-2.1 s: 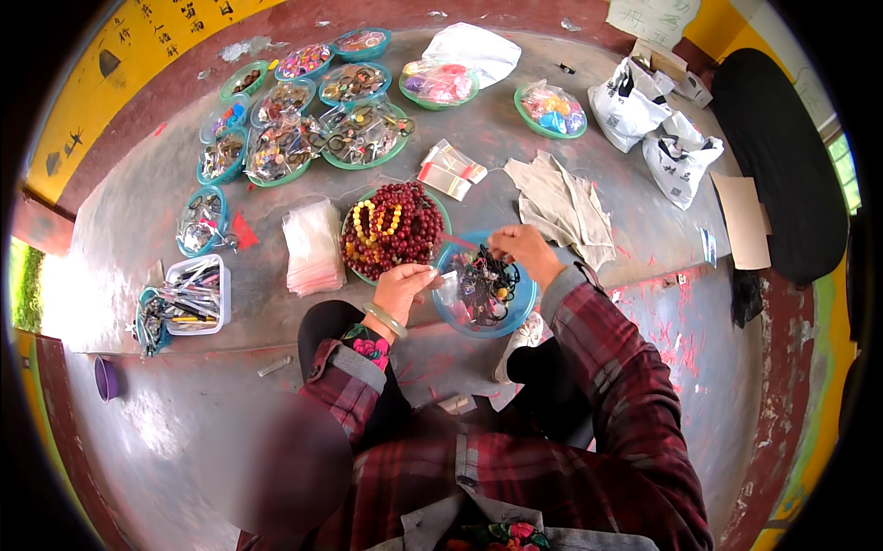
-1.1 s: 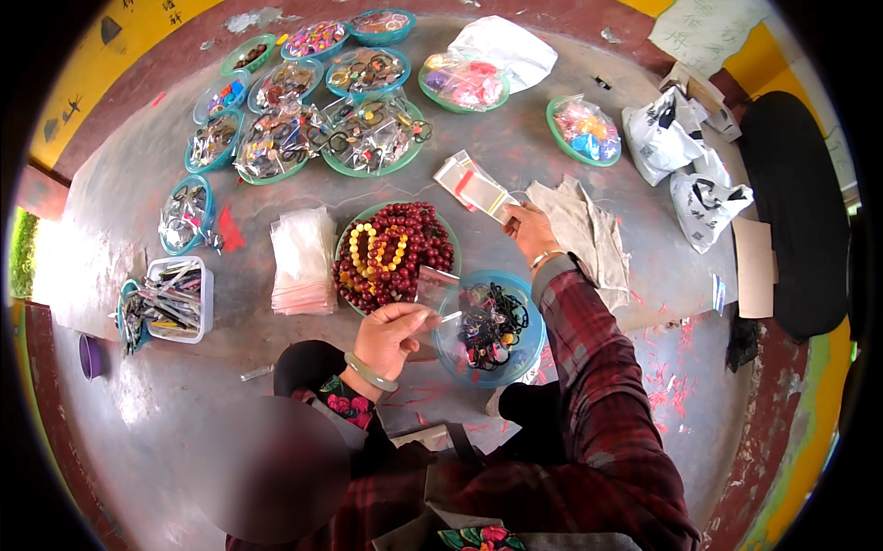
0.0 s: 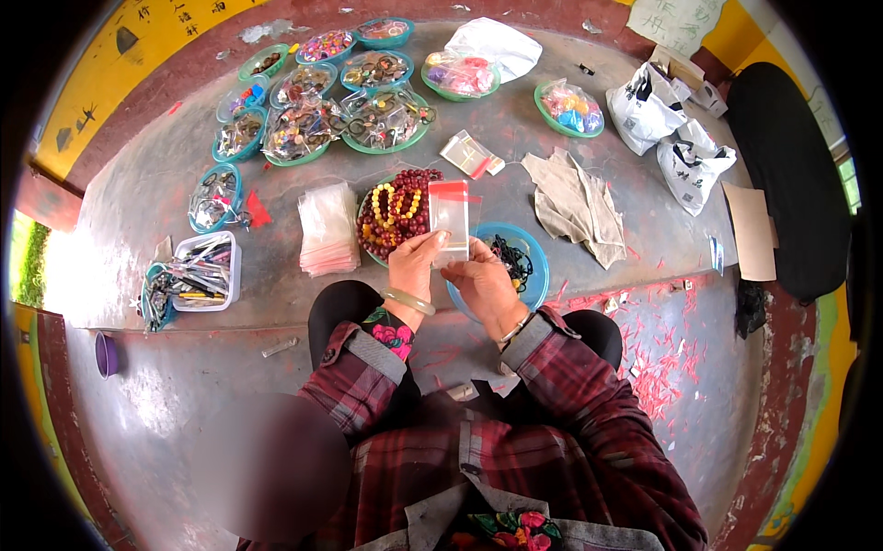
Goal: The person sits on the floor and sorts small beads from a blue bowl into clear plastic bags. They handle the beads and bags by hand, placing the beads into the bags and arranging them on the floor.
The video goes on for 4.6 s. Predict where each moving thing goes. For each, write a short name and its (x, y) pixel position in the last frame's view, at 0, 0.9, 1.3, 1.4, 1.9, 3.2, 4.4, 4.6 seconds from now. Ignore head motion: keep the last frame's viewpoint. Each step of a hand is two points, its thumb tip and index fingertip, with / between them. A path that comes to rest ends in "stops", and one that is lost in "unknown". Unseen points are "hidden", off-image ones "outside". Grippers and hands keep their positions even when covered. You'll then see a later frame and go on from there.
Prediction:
left hand: (439, 235)/(443, 232) (440, 227)/(443, 213) (439, 229)/(445, 221) (441, 230)/(446, 223) (444, 234)/(450, 227) (442, 235)/(447, 227) (427, 230)/(440, 218) (422, 226)/(439, 214)
right hand: (453, 263)/(451, 237) (455, 257)/(447, 237) (467, 239)/(460, 239) (468, 238)/(461, 241) (469, 234)/(466, 248) (463, 241)/(462, 254) (483, 226)/(466, 230) (486, 226)/(476, 232)

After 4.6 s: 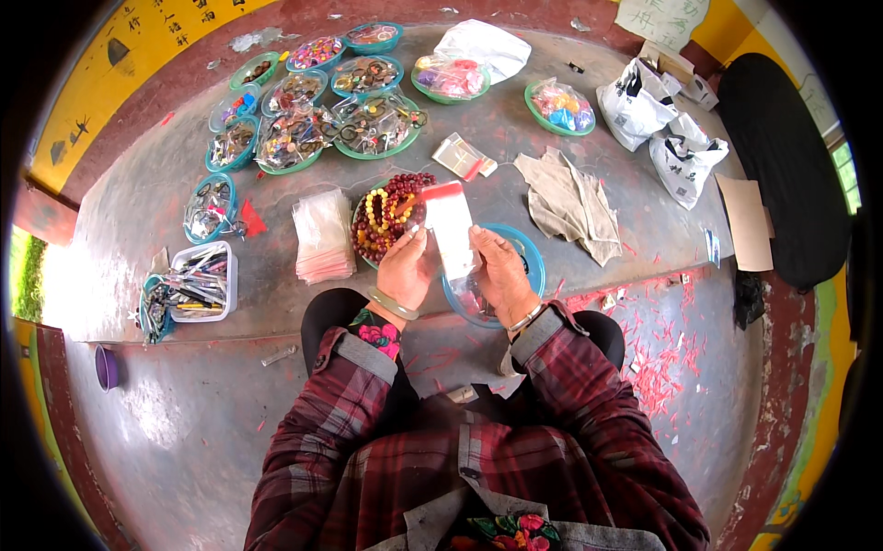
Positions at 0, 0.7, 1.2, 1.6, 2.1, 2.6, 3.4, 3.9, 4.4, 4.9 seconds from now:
single clear plastic bag with red strip: hidden hidden (428, 237) (418, 239) (388, 219) (410, 226) (413, 237) (414, 237) (409, 233) (428, 228)
narrow stack of red-topped clear bags: (450, 229) (466, 211) (449, 226) (449, 233) (493, 201) (515, 192) (508, 167) stops
wide stack of red-topped clear bags: (462, 157) (462, 157) (462, 157) (462, 157) (462, 157) (462, 157) (456, 148) (475, 175) (505, 177) (510, 209)
left hand: (416, 230)/(433, 218) (390, 225)/(412, 211) (401, 230)/(420, 209) (396, 230)/(408, 199) (383, 229)/(403, 219) (403, 238)/(422, 234) (406, 249)/(421, 249) (408, 248)/(426, 247) (406, 245)/(424, 242) (422, 240)/(438, 233)
right hand: (480, 229)/(470, 235) (484, 235)/(481, 220) (461, 259)/(451, 242) (473, 236)/(471, 222) (518, 217)/(515, 214) (528, 200)/(527, 198) (469, 167)/(470, 157) (492, 186)/(494, 189) (529, 191)/(525, 190) (525, 237)/(517, 218)

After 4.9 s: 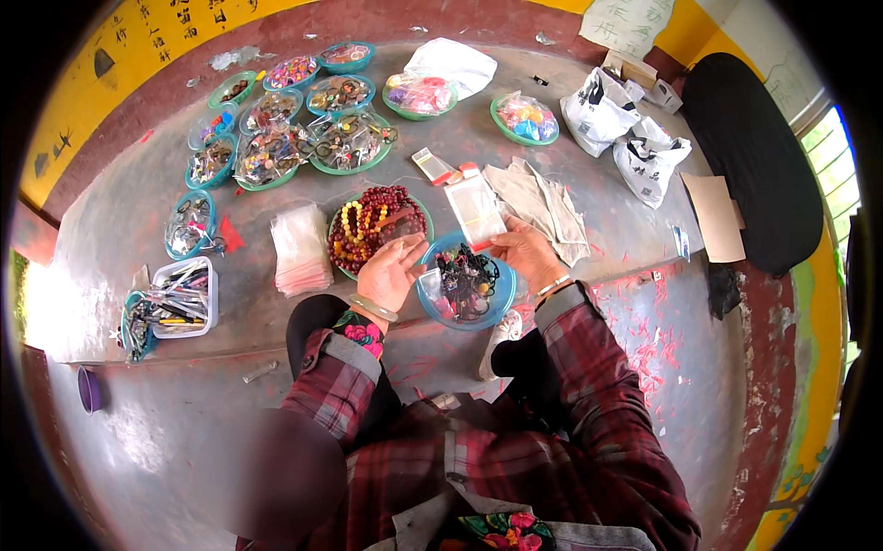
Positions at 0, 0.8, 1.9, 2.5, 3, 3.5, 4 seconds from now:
single clear plastic bag with red strip: (402, 234) (419, 244) (420, 246) (416, 264) (431, 274) (422, 259) (427, 322)
wide stack of red-topped clear bags: (476, 211) (452, 260) (460, 232) (521, 232) (482, 204) (468, 204) (468, 204)
left hand: (396, 246)/(411, 238) (419, 252)/(434, 253) (417, 255)/(428, 253) (409, 265)/(415, 262) (423, 280)/(430, 279) (420, 269)/(427, 265) (431, 321)/(436, 320)
right hand: (493, 239)/(484, 222) (455, 247)/(448, 244) (476, 226)/(470, 226) (520, 228)/(521, 227) (496, 206)/(494, 204) (506, 191)/(499, 193) (441, 331)/(433, 330)

